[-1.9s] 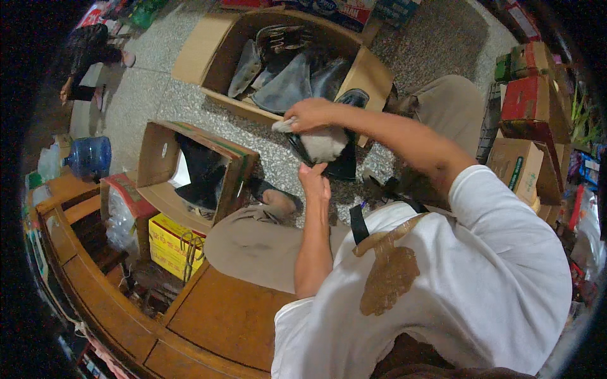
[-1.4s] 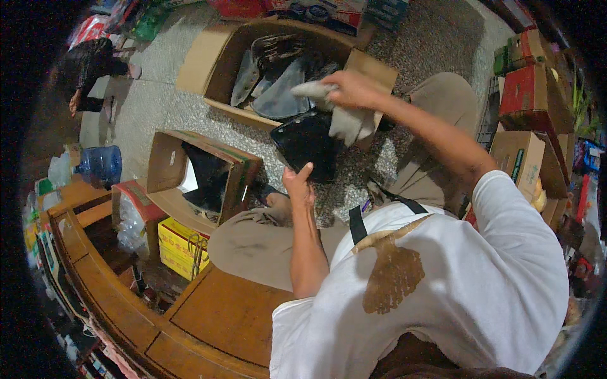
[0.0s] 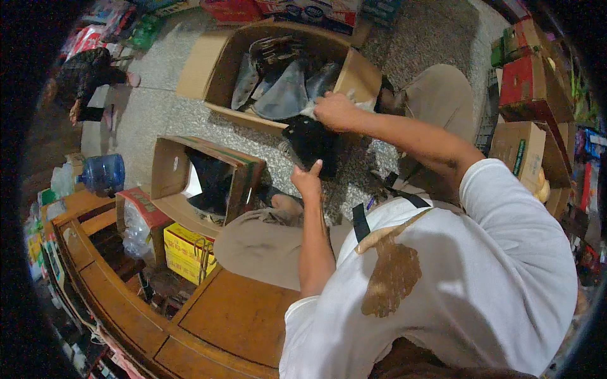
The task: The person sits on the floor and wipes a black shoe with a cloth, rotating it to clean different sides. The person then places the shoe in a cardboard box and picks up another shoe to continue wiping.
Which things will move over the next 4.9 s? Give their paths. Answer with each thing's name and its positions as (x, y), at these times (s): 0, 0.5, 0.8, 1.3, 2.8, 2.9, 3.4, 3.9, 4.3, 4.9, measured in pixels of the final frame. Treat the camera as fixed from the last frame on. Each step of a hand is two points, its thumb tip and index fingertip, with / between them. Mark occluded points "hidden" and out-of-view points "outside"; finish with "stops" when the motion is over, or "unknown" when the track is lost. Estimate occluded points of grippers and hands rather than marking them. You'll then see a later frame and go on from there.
black bicycle saddle: (314, 142) (317, 138) (314, 142) (311, 143) (322, 116) (325, 115) (313, 119) (299, 146) (309, 139) (307, 152)
light gray wiping cloth: (311, 111) (380, 95) (355, 111) (340, 94) (281, 146) (271, 144) (288, 148) (299, 116) (310, 94) (323, 109)
left hand: (320, 163)/(303, 161) (319, 163)/(308, 158) (319, 162)/(304, 156) (317, 163)/(303, 159) (306, 156)/(300, 150) (308, 153)/(301, 147) (302, 164)/(291, 150) (303, 155)/(291, 148) (312, 158)/(296, 150) (324, 162)/(303, 155)
right hand: (323, 123)/(319, 119) (354, 90)/(352, 87) (350, 88)/(341, 88) (338, 67)/(329, 72) (296, 166)/(282, 151) (286, 157)/(273, 144) (315, 157)/(301, 151) (320, 131)/(310, 116) (325, 102)/(317, 97) (314, 123)/(308, 119)

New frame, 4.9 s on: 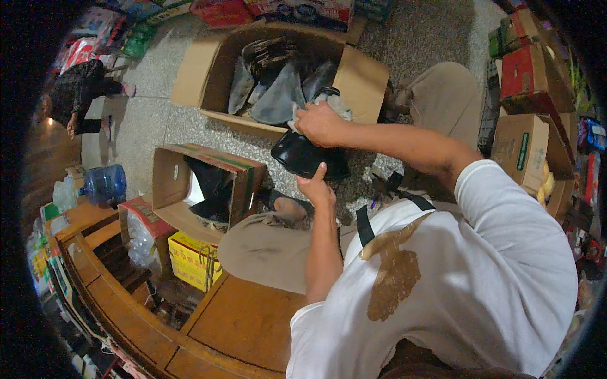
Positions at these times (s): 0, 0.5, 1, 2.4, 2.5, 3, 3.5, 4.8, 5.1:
black bicycle saddle: (308, 153) (313, 144) (310, 138) (305, 143) (307, 133) (300, 145) (301, 144) (304, 146) (304, 139)
light gray wiping cloth: (322, 109) (304, 112) (343, 87) (309, 70) (326, 47) hidden hidden (328, 139) (368, 174)
left hand: (326, 163)/(304, 156) (323, 161)/(304, 156) (303, 160)/(295, 154) (289, 170)/(293, 162) (289, 164)/(291, 156) (301, 158)/(288, 147) (303, 158)/(292, 146) (285, 165)/(293, 156) (283, 166)/(291, 159)
right hand: (313, 124)/(307, 119) (321, 107)/(319, 103) (344, 89)/(335, 70) (320, 84)/(317, 72) (339, 54)/(337, 38) unknown

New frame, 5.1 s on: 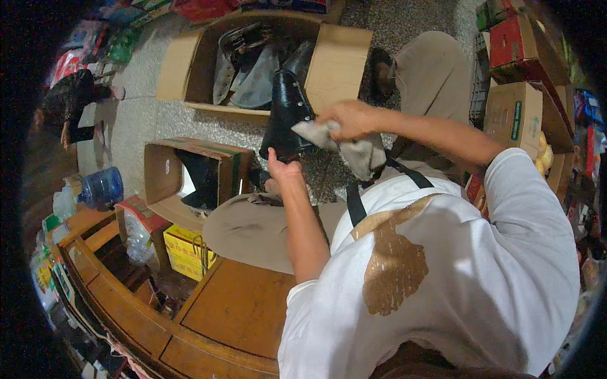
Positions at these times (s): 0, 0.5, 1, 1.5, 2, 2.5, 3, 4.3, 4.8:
black bicycle saddle: (286, 120) (289, 120) (286, 118) (287, 120) (290, 119) (288, 114) (291, 100) (294, 106) (290, 105)
light gray wiping cloth: (349, 147) (324, 142) (304, 139) (328, 113) (306, 140) (291, 149) (301, 109) (298, 139) (283, 137)
left hand: (267, 148)/(275, 141) (267, 147)/(275, 140) (270, 145)/(281, 137) (268, 146)/(275, 137) (271, 145)/(280, 139) (270, 140)/(283, 133) (256, 149)/(270, 133) (272, 138)/(287, 130) (263, 138)/(281, 128)
right hand: (332, 137)/(317, 126) (347, 153)/(326, 145) (316, 156)/(300, 152) (318, 109)/(313, 96) (324, 152)/(313, 144) (305, 149)/(302, 146) (279, 148)/(277, 144) (314, 136)/(306, 140) (285, 136)/(281, 135)

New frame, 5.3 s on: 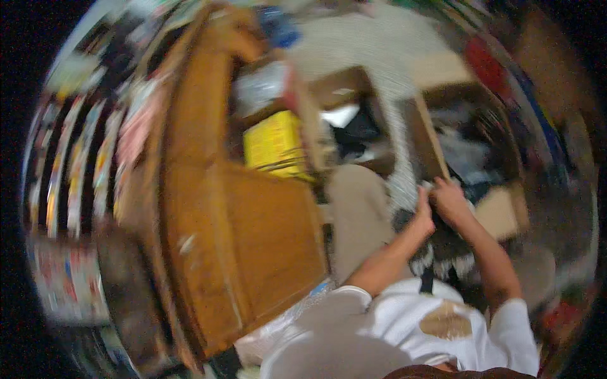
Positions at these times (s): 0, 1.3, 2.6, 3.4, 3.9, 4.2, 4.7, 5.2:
black bicycle saddle: (461, 193) (444, 202) (437, 201) (431, 201) (434, 200) (443, 191) (433, 214) (442, 208)
light gray wiping cloth: (429, 188) (458, 201) (483, 200) (456, 159) (458, 161) (485, 162) (456, 193) (475, 180)
left hand: (419, 188)/(438, 192) (438, 207)/(435, 210) (424, 196)/(431, 200) (413, 196)/(425, 201) (415, 197)/(426, 201) (417, 195)/(427, 200) (419, 209)/(428, 211) (418, 208)/(430, 213)
right hand: (434, 200)/(434, 196) (462, 200)/(464, 193) (502, 192)/(502, 187) (453, 176)/(454, 163) (463, 178)/(463, 169) (489, 160)/(493, 155) (451, 209)/(459, 201) (474, 184)/(483, 178)

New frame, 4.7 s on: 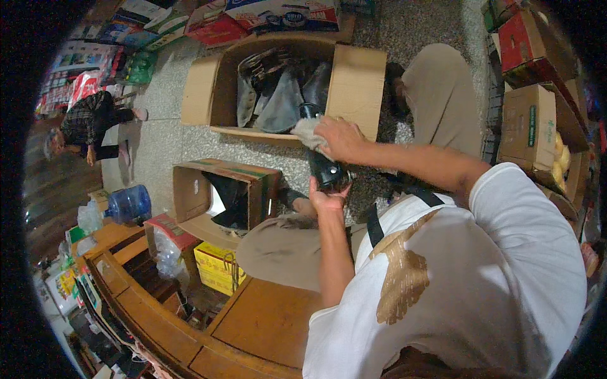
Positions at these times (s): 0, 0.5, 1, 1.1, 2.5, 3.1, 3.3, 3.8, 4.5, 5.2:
black bicycle saddle: (324, 163) (325, 149) (325, 150) (326, 150) (321, 155) (318, 156) (318, 155) (320, 152) stops
light gray wiping cloth: (311, 135) (311, 102) (292, 102) (296, 100) (324, 102) (325, 103) (325, 102) (363, 115) (332, 109) (325, 119)
left hand: (311, 177)/(320, 166) (312, 176)/(325, 163) (311, 175)/(325, 160) (312, 175)/(326, 161) (321, 172)/(315, 170) (320, 172)/(307, 174) (319, 170)/(304, 176) (317, 168)/(309, 170) (322, 170)/(308, 171) (330, 170)/(317, 170)
right hand: (324, 148)/(320, 135) (314, 107)/(314, 91) (307, 103)/(302, 95) (312, 103)/(307, 95) (338, 105)/(334, 97) (336, 105)/(331, 97) (332, 102)/(333, 97) (364, 113)/(367, 102) (346, 112)/(335, 106) (343, 123)/(339, 116)

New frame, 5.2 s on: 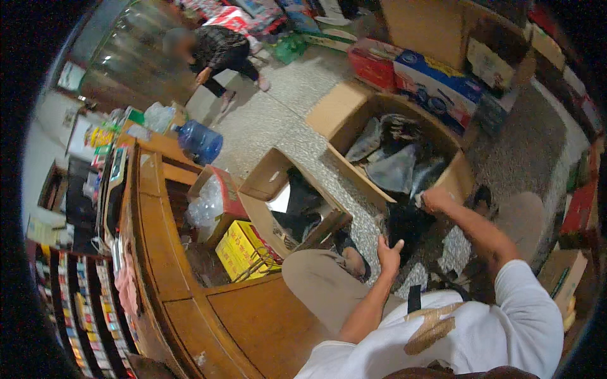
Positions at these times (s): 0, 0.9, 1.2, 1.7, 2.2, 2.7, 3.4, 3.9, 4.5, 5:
black bicycle saddle: (406, 226) (409, 226) (398, 230) (404, 223) (400, 231) (401, 231) (399, 236) (413, 216) (401, 245) (391, 237)
light gray wiping cloth: (420, 200) (415, 186) (434, 192) (449, 184) (402, 209) (399, 206) (412, 213) (405, 229) (408, 210) (391, 215)
left hand: (403, 241)/(392, 234) (399, 236)/(388, 228) (398, 236)/(381, 225) (400, 233)/(389, 226) (400, 234)/(389, 231) (401, 233)/(391, 225) (392, 237)/(387, 228) (375, 228)/(387, 224) (370, 225)/(379, 222) (367, 227)/(376, 222)
right hand: (431, 212)/(431, 204) (429, 172)/(410, 165) (451, 173)/(432, 161) (449, 169)/(447, 172) (399, 209)/(390, 197) (398, 205)/(388, 193) (420, 231)/(413, 222) (402, 253)/(397, 247) (424, 198)/(415, 188) (398, 228)/(402, 214)

